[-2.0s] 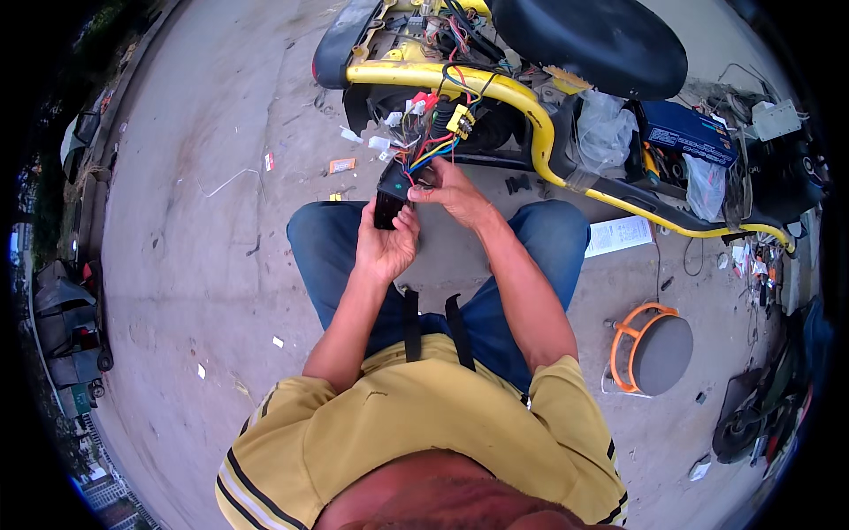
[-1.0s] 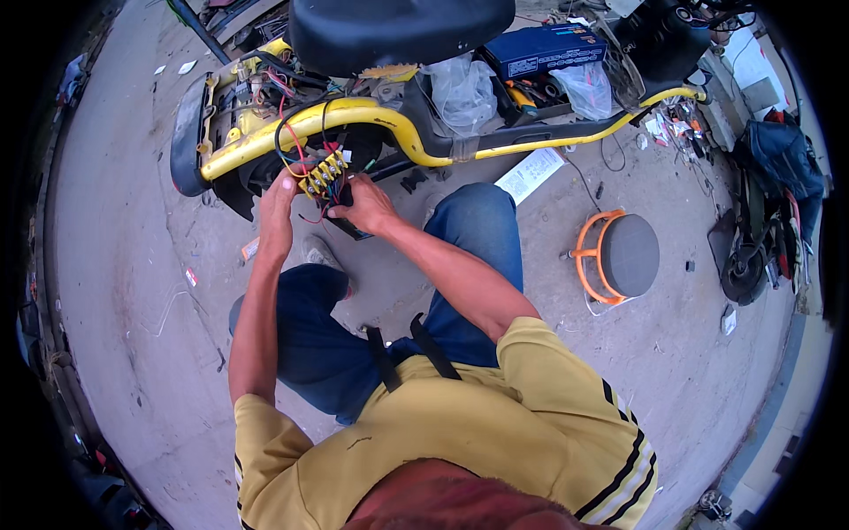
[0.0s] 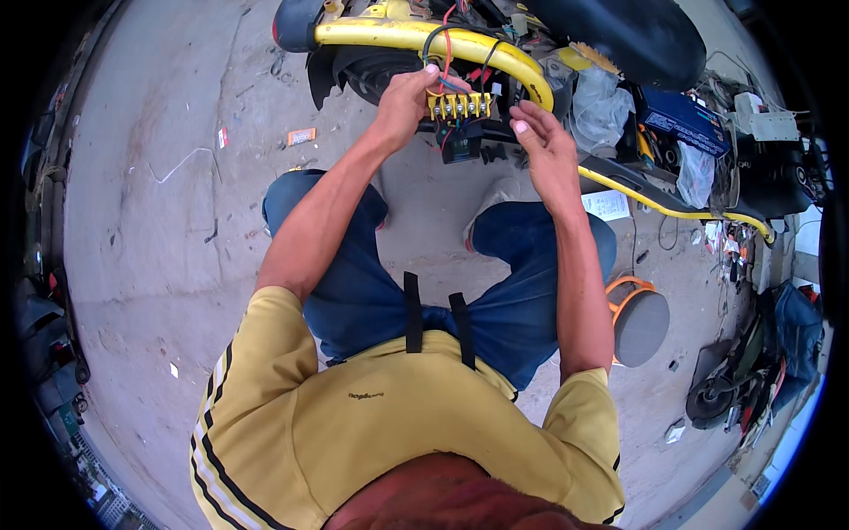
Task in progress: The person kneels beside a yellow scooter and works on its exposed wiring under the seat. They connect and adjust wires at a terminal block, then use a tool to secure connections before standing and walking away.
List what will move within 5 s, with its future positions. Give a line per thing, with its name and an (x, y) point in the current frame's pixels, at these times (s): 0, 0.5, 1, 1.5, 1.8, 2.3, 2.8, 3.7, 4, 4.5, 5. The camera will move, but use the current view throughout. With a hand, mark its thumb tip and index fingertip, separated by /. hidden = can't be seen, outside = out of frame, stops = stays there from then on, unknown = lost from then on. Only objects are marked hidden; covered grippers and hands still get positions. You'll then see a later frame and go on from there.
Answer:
left hand: (430, 64)/(462, 85) (431, 65)/(461, 87) (419, 72)/(443, 86) (436, 160)/(435, 151) (434, 153)/(436, 160) (443, 163)/(442, 174) (418, 151)/(419, 153) (449, 148)/(453, 126) (441, 131)/(451, 121) stops
right hand: (516, 121)/(520, 101) (497, 98)/(470, 109) (486, 101)/(471, 105) (485, 101)/(472, 105) (486, 101)/(474, 106) (501, 106)/(487, 108) (499, 108)/(486, 110) (494, 117)/(484, 106) (505, 115)/(501, 100) (493, 126)/(491, 111) (488, 128)/(487, 114)

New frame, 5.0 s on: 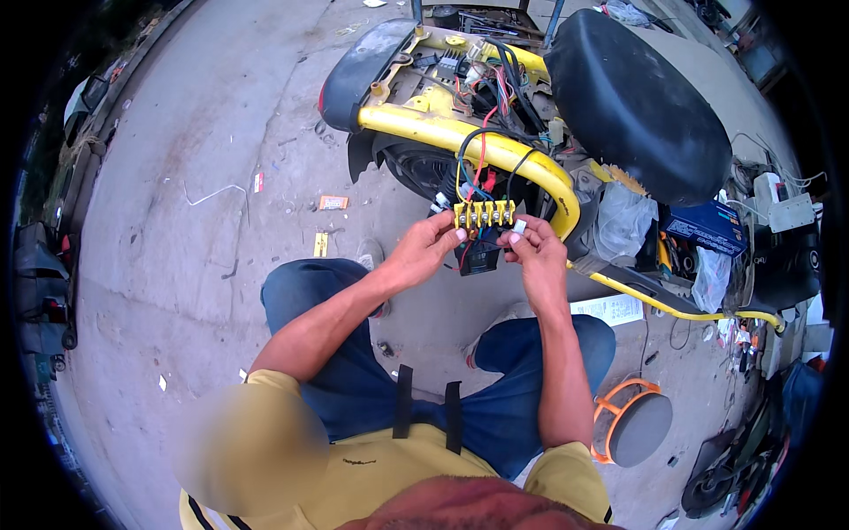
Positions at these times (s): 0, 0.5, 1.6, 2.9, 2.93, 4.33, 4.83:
left hand: (463, 231)/(472, 223) (459, 226)/(466, 218) (468, 190)/(479, 174) (466, 191)/(469, 179) (463, 188)/(462, 174) (511, 109)/(524, 86) (504, 123)/(534, 101)

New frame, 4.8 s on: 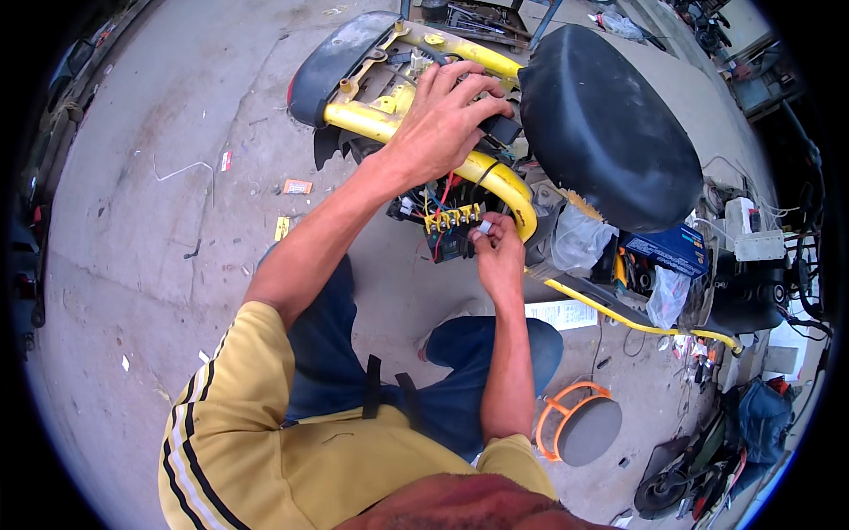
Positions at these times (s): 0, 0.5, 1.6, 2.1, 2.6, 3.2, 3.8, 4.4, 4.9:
yellow terminal block: (452, 217) (450, 218) (447, 218) (454, 219) (456, 217) (447, 216) (430, 204) stops
black relay module with wire harness: (500, 129) (480, 148) (467, 157) (493, 138) (510, 109) (500, 115) (507, 122) (496, 115) (506, 124)
left hand: (470, 130)/(503, 112) (487, 161)/(482, 125) (462, 177)/(476, 134) (481, 154)/(493, 108) (503, 119)/(493, 84) (497, 124)/(497, 92) (464, 135)/(471, 105) (454, 131)/(456, 118) (452, 137)/(457, 121)
right hand: (476, 234)/(483, 221) (473, 234)/(481, 219) (473, 236)/(481, 222) (481, 238)/(487, 222) (481, 238)/(486, 225) (479, 236)/(485, 224) (512, 213)/(526, 188) (489, 129)/(509, 92) (490, 131)/(516, 112)

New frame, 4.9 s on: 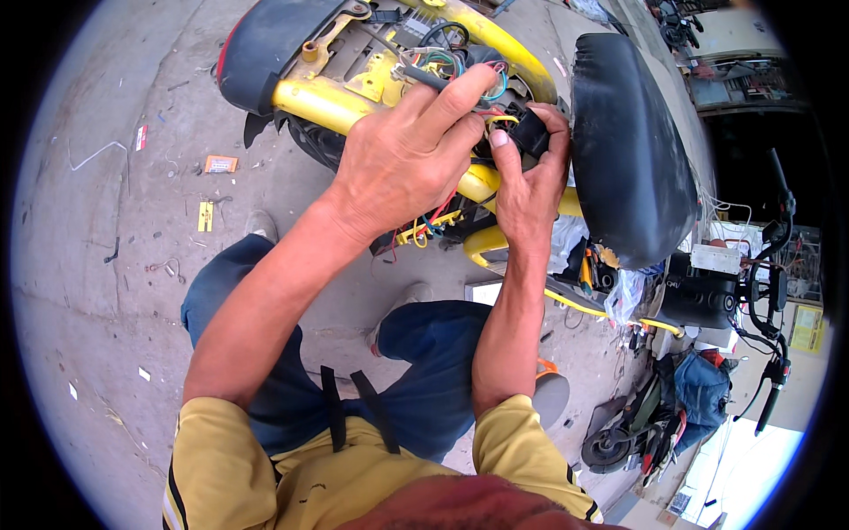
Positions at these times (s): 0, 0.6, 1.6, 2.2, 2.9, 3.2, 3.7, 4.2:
black relay module with wire harness: (523, 131) (531, 132) (541, 149) stops
left hand: (456, 139)/(472, 122) (475, 151)/(484, 142) (497, 222)/(520, 204) (503, 138)/(517, 125) (497, 154)/(516, 146) (491, 190)/(514, 179) (480, 198)/(508, 193) (489, 148)/(507, 138)
right hand: (496, 133)/(529, 114) (499, 138)/(531, 106) (524, 168)/(538, 127) (517, 162)/(535, 126) (515, 164)/(538, 125) (520, 168)/(537, 127) stops

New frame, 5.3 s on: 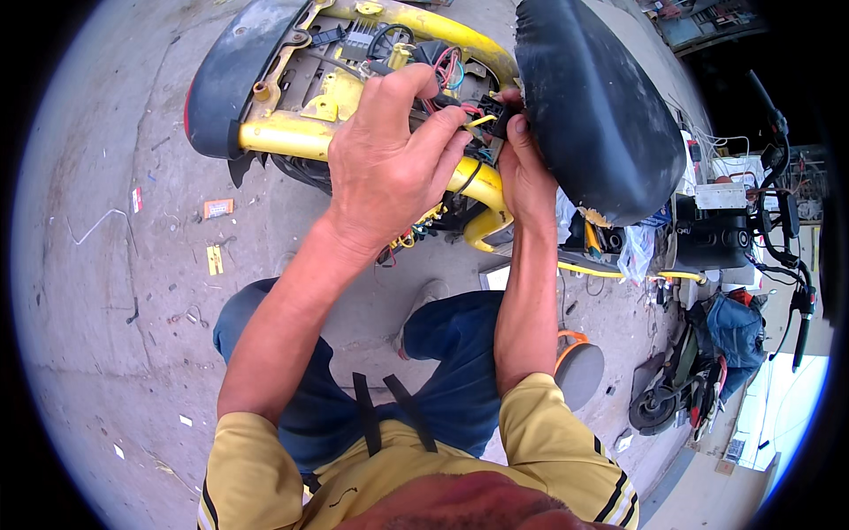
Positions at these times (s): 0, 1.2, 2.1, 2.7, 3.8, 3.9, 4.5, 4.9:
black relay module with wire harness: (499, 117) (500, 127) (504, 131) (493, 116) (495, 123) (492, 123) (504, 132) (505, 136)
left hand: (453, 136)/(461, 114) (459, 144)/(471, 128) (462, 152)/(477, 135) (439, 125)/(452, 104) (451, 150)/(453, 139) (452, 151)/(454, 140) (454, 146)/(461, 126) (450, 146)/(454, 123)
right hand: (509, 117)/(514, 89) (496, 151)/(500, 98) (486, 152)/(498, 109) (488, 134)/(502, 90) (469, 144)/(490, 102) (469, 145)/(484, 103) (475, 153)/(497, 110) (475, 158)/(499, 115)

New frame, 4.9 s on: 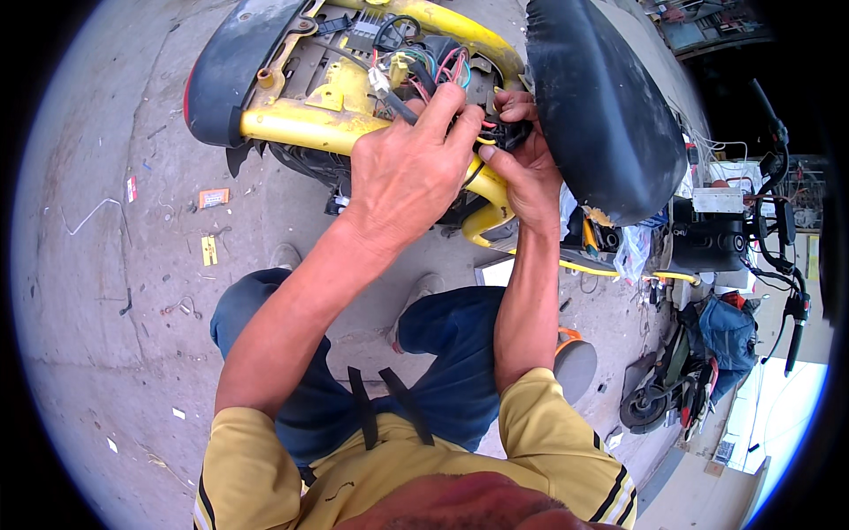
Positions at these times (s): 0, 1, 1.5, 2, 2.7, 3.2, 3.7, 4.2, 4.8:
black relay module with wire harness: (511, 132) (506, 122) (506, 118) (505, 113) (502, 110) (505, 112) (504, 109) (503, 104) (486, 91)
left hand: (456, 140)/(461, 117) (460, 121)/(462, 109) (468, 113)/(465, 103) (468, 118)/(472, 104) (454, 114)/(469, 97) (441, 103)/(455, 77) (475, 187)/(511, 154) (421, 111)/(448, 83) (423, 116)/(464, 100)
right hand: (479, 153)/(505, 111) (492, 143)/(505, 96) (498, 136)/(505, 93) (507, 129)/(505, 88) (482, 129)/(493, 89) (484, 128)/(503, 89) (490, 127)/(498, 88) (492, 112)/(504, 84) (488, 106)/(498, 99)

